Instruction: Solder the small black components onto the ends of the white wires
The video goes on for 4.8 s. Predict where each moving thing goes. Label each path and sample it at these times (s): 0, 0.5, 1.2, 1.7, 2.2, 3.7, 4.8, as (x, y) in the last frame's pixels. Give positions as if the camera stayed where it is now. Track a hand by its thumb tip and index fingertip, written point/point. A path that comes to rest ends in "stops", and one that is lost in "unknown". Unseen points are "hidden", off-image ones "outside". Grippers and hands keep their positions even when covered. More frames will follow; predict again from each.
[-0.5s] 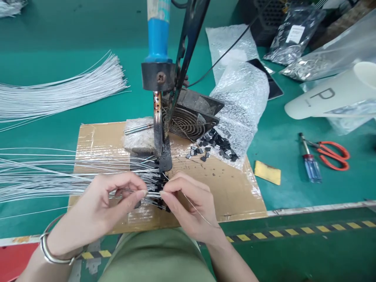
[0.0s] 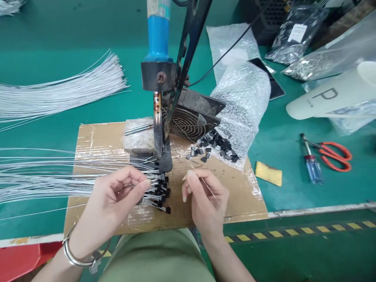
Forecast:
thin silver solder wire: (207, 186) (190, 196) (191, 192) (191, 192) (192, 192) (192, 190) (223, 189)
small bunch of white wires: (126, 185) (134, 189) (138, 190) (139, 188) (136, 187) (139, 186) (138, 183)
left hand: (150, 181)/(148, 191) (154, 185)/(153, 191) (155, 187)/(155, 195) (155, 184)/(154, 192) (152, 181)/(152, 187) (152, 184)/(153, 186) (150, 181)/(152, 182)
right hand: (188, 175)/(183, 183) (161, 186)/(156, 184) (164, 186)/(159, 189) (166, 184)/(160, 187) (168, 178)/(159, 178) (165, 182)/(161, 184) (194, 160)/(193, 160)

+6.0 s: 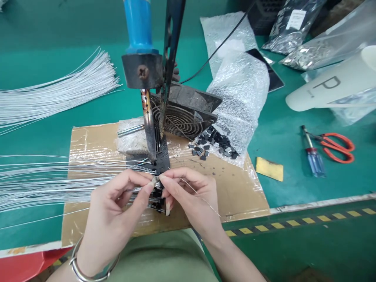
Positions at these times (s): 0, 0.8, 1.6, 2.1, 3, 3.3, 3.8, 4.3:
thin silver solder wire: (196, 192) (199, 199) (193, 194) (191, 193) (191, 194) (191, 194) stops
small bunch of white wires: (134, 189) (135, 180) (131, 170) (130, 169) stops
small black component: (157, 179) (156, 171) (155, 163) stops
left hand: (154, 184)/(157, 191) (153, 176)/(150, 181) (148, 166)/(149, 170) (148, 165)/(149, 168) (147, 165)/(147, 169) stops
right hand: (161, 175)/(160, 180) (184, 179)/(179, 185) (167, 174)/(174, 184) (166, 173)/(173, 183) (165, 172)/(171, 184) stops

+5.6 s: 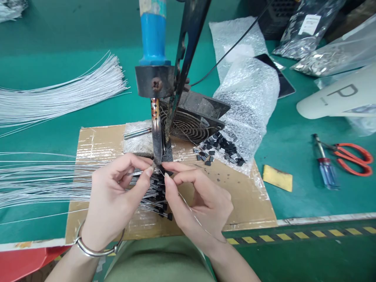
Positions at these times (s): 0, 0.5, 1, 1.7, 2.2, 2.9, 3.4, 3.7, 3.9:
thin silver solder wire: (192, 211) (191, 213) (191, 213) (191, 212) (191, 210) (257, 190) (255, 190) stops
left hand: (154, 170)/(154, 174) (153, 172)/(152, 176) (152, 172)/(153, 176) (153, 173)/(153, 177) (154, 173)/(154, 178) (111, 156)/(114, 148) (87, 100)/(83, 102) (85, 101)/(82, 96) (86, 101)/(84, 106)
right hand: (167, 181)/(168, 187) (167, 180)/(167, 187) (167, 179)/(165, 186) (168, 178)/(164, 184) (168, 180)/(166, 186) (232, 159)/(236, 170) (229, 158)/(233, 167) stops

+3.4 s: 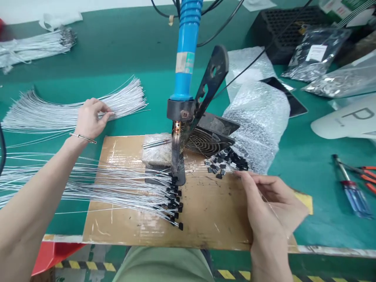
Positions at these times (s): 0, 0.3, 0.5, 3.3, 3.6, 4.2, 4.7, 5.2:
thin silver solder wire: (270, 206) (267, 205) (268, 206) (205, 225) (206, 221) (208, 216) (210, 214) (207, 213)
small bunch of white wires: hidden (107, 115) (109, 118) (146, 205) (156, 204) (153, 197) stops
left hand: (114, 113)/(110, 114) (113, 114)/(110, 110) (114, 113)/(111, 117) (157, 214)/(164, 200) (172, 205)/(171, 213) (168, 197)/(166, 202) (169, 197)/(167, 202) (170, 198)/(168, 205)
right hand: (242, 172)/(246, 181) (240, 172)/(244, 182) (240, 173)/(245, 183) (172, 207)/(176, 222) (181, 203)/(178, 214) (177, 199)/(173, 202) (181, 196)/(176, 200) (177, 200)/(174, 198)

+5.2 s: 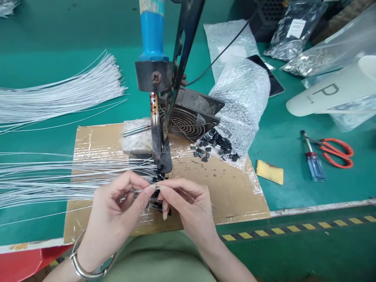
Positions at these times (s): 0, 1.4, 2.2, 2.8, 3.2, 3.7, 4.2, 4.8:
thin silver solder wire: (191, 198) (191, 195) (191, 196) (194, 193) (193, 196) (233, 193) (233, 187) (200, 193)
small black component: hidden hidden hidden hidden hidden (204, 159) (209, 158) (165, 178)
left hand: (154, 188)/(152, 196) (152, 185)/(150, 191) (151, 184)/(149, 189) (151, 187)/(150, 191) (151, 185)/(149, 187) (149, 182)/(150, 183) (149, 182)/(148, 185) (154, 183)/(154, 188)
right hand: (160, 189)/(157, 189) (163, 184)/(158, 185) (161, 185)/(159, 184) (165, 186)/(162, 190) (164, 185)/(161, 184) (204, 159)/(206, 158) (209, 161)/(206, 162) (168, 175)/(165, 176)

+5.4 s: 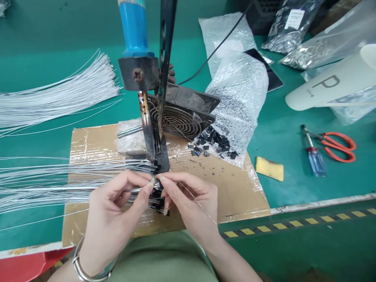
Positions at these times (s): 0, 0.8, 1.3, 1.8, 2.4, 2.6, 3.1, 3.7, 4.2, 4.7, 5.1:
thin silver solder wire: (194, 198) (191, 203) (190, 196) (189, 193) (189, 193) (190, 193) (188, 194) (188, 194) (187, 194) (186, 198) (184, 199)
small bunch of white wires: (134, 190) (133, 177) (131, 171) stops
small black component: (157, 179) (155, 168) (154, 163) stops
left hand: (153, 185)/(154, 192) (151, 174)/(150, 177) (149, 168)/(147, 172) (147, 166)/(146, 168) (146, 167)/(146, 170) (146, 166)/(146, 170) (146, 167)/(146, 170) stops
right hand: (162, 179)/(157, 179) (172, 182)/(176, 195) (167, 177)/(173, 188) (166, 175)/(172, 186) (165, 175)/(171, 186) (166, 175)/(172, 186) (165, 174)/(171, 186) (165, 173)/(171, 185) (164, 173)/(170, 185) (164, 175)/(167, 186) (164, 177)/(166, 187)

